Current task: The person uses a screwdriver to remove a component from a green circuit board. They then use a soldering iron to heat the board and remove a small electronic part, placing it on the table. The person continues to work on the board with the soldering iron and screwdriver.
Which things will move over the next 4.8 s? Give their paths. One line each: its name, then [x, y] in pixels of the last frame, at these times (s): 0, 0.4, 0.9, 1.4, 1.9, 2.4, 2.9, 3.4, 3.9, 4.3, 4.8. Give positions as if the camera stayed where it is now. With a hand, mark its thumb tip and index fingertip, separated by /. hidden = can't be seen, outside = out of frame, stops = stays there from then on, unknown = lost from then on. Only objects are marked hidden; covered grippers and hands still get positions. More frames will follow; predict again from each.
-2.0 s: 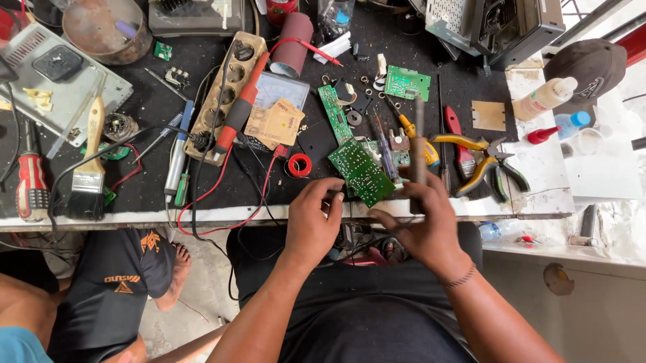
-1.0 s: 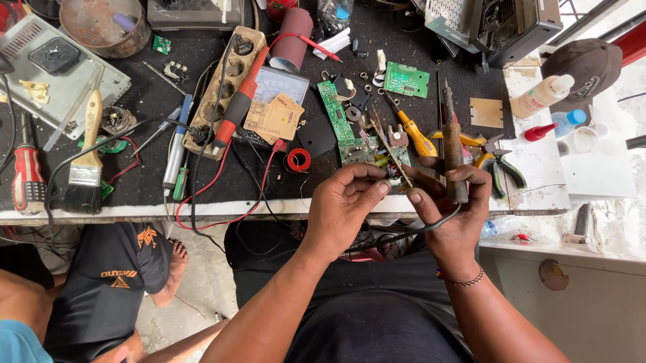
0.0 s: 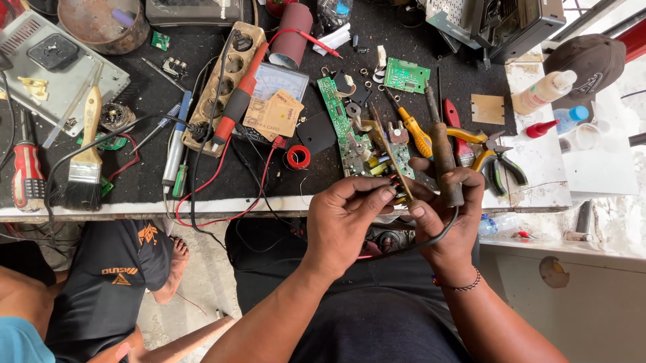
small green circuit board with brown component side: [390, 157] [391, 158] [392, 159] [385, 156] [366, 163] [364, 167] [362, 167] [363, 166] [364, 164] [361, 168] [362, 169]
wooden-handled soldering iron: [440, 137] [430, 141] [435, 140] [476, 131] [421, 135] [407, 135] [413, 181] [407, 215] [409, 215] [406, 218] [397, 222]
left hand: [391, 193]/[390, 183] [397, 194]/[397, 183] [396, 196]/[396, 184] [365, 176]/[367, 162] [350, 181]/[351, 173] [347, 174]/[351, 178] [348, 177]/[351, 183] [348, 180]/[349, 174] [349, 176]/[342, 181] [345, 183]/[335, 187] [346, 184]/[338, 184]
right hand: [418, 203]/[453, 183] [433, 199]/[453, 174] [433, 201]/[456, 175] [398, 209]/[454, 187] [376, 198]/[408, 182] [378, 192]/[397, 177] [421, 219]/[419, 197] [425, 250]/[425, 217] [427, 252]/[427, 217] [424, 254]/[423, 220] [416, 255]/[415, 222]

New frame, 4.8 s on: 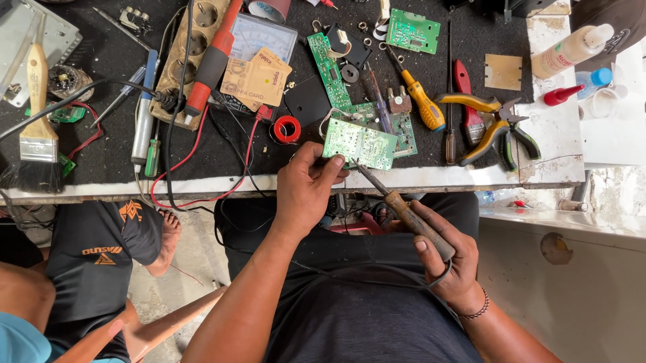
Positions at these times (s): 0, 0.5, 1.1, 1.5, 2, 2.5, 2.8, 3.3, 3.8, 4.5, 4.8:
small green circuit board with brown component side: [359, 144] [360, 144] [360, 144] [359, 143] [359, 143] [359, 144] [359, 145] [358, 145] [360, 144] [358, 140] [355, 130]
wooden-handled soldering iron: [398, 204] [391, 206] [386, 208] [386, 207] [385, 208] [385, 208] [384, 207] [383, 208] [395, 202] [404, 203] [428, 196]
left hand: [342, 162]/[333, 162] [343, 162]/[335, 160] [342, 163]/[334, 159] [342, 161]/[333, 160] [341, 161]/[333, 160] [340, 162]/[334, 155] [340, 161]/[334, 156] [339, 160]/[332, 157] [340, 161]/[332, 155] [347, 166]/[325, 139] [341, 148]/[334, 133]
right hand: [418, 241]/[418, 204] [403, 247]/[407, 209] [397, 248]/[401, 214] [396, 247]/[401, 215] [396, 248]/[401, 214] [395, 246]/[401, 213] [395, 247]/[400, 213] [394, 248]/[400, 214] [404, 246]/[412, 210] [415, 248]/[424, 212] [435, 247]/[447, 212]

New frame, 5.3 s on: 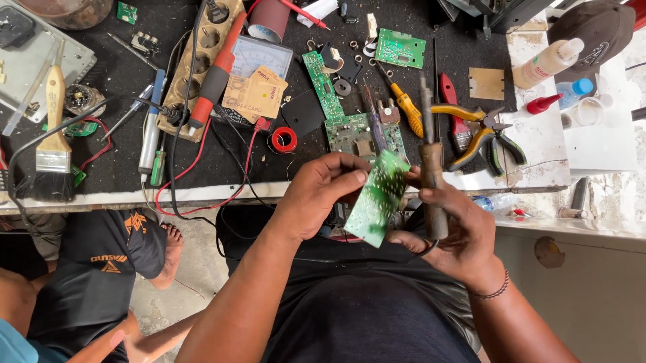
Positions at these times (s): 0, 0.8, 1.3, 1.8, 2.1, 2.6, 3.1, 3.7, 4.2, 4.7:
small green circuit board with brown component side: [378, 199] [370, 231] [372, 213] [365, 191] [358, 185] [345, 190] [341, 196] stops
wooden-handled soldering iron: [431, 157] [400, 165] [413, 151] [402, 137] [390, 135] [408, 190] [400, 208] [396, 208] stops
left hand: [364, 177]/[370, 168] [371, 197]/[377, 193] [372, 200]/[380, 176] [382, 222]/[378, 161] [367, 203]/[361, 155] [359, 215]/[346, 166] [352, 217]/[343, 174] stops
right hand: [397, 241]/[424, 196] [392, 254]/[405, 205] [394, 235]/[416, 188] [378, 210]/[396, 163] [368, 204]/[387, 161] [425, 224]/[415, 207] [431, 233]/[419, 206] [428, 229]/[416, 204] [420, 232]/[410, 206] [414, 232]/[407, 208]

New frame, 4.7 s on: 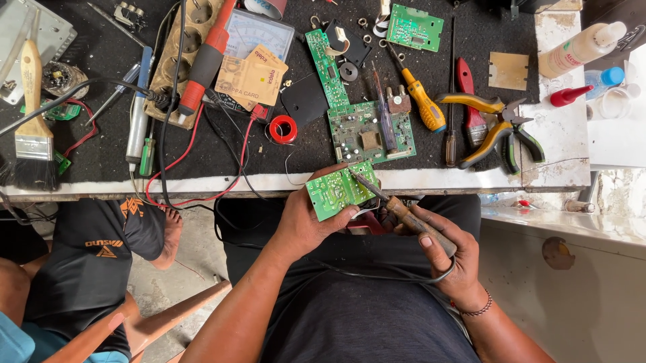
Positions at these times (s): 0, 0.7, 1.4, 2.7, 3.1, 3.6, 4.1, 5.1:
small green circuit board with brown component side: [343, 191] [343, 190] [343, 189] [344, 189] [351, 210] [362, 241] [359, 263] [362, 271]
wooden-handled soldering iron: [399, 208] [398, 208] [398, 208] [396, 210] [430, 184] [406, 185] [399, 202] [403, 209]
left hand: [356, 211]/[343, 164] [355, 208]/[340, 166] [352, 209]/[336, 174] [354, 210]/[342, 178] [363, 236]/[345, 186] [356, 278]/[366, 219] [354, 249]/[368, 228] [352, 231]/[354, 226]
right hand: [421, 234]/[414, 207] [417, 235]/[410, 208] [422, 233]/[416, 208] [416, 244]/[412, 212] [414, 236]/[427, 210] [379, 262]/[406, 222] [384, 283]/[405, 247] [390, 301]/[409, 258]

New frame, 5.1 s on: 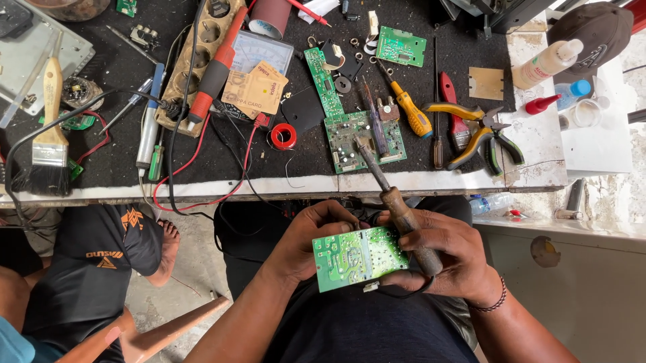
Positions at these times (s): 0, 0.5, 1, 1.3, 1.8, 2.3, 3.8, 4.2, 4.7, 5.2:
small green circuit board with brown component side: [359, 258] [400, 199] [402, 176] [381, 129] [373, 110] stops
wooden-handled soldering iron: [396, 201] [460, 166] [460, 149] [430, 105] [429, 115] [393, 182] [413, 190] [411, 189] [412, 188] [433, 162]
tiny blue capacitor: hidden [334, 188] [329, 187] [328, 189] [338, 196] [371, 223] [379, 235] [378, 233] [378, 228] [347, 145]
left hand: [350, 228]/[352, 223] [329, 196]/[331, 185] [325, 195]/[327, 182] [325, 196]/[331, 180] [334, 203]/[334, 193] [364, 227]/[368, 219] [376, 246]/[376, 228] [374, 243]/[375, 226] [372, 237]/[374, 218] [345, 156]/[346, 138]
right hand: [386, 286]/[402, 244] [413, 232]/[450, 203] [413, 209]/[451, 179] [388, 154]/[419, 129] [391, 167]/[417, 153] [379, 233]/[404, 230] [393, 247]/[418, 244] [392, 246]/[418, 243] [394, 242]/[414, 240] [404, 224]/[427, 205]

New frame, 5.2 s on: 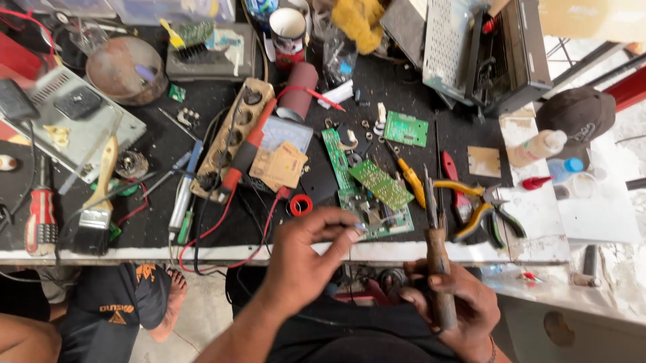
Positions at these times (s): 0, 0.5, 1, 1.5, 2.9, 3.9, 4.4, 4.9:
wooden-handled soldering iron: [436, 241] [432, 245] [444, 209] [439, 192] hidden [108, 65] [115, 72] hidden
left hand: [358, 236]/[358, 220] outside [363, 88]/[358, 66] [351, 194]/[376, 174] [118, 48]/[131, 60] [139, 109]/[131, 108] [150, 105]/[132, 105] [167, 81]/[106, 55]
right hand: [411, 299]/[432, 282] [428, 279]/[408, 273] [431, 254]/[440, 243] [415, 237]/[431, 226] [365, 305]/[362, 260] [390, 289]/[382, 259] [390, 293]/[380, 265] [404, 271]/[398, 241]

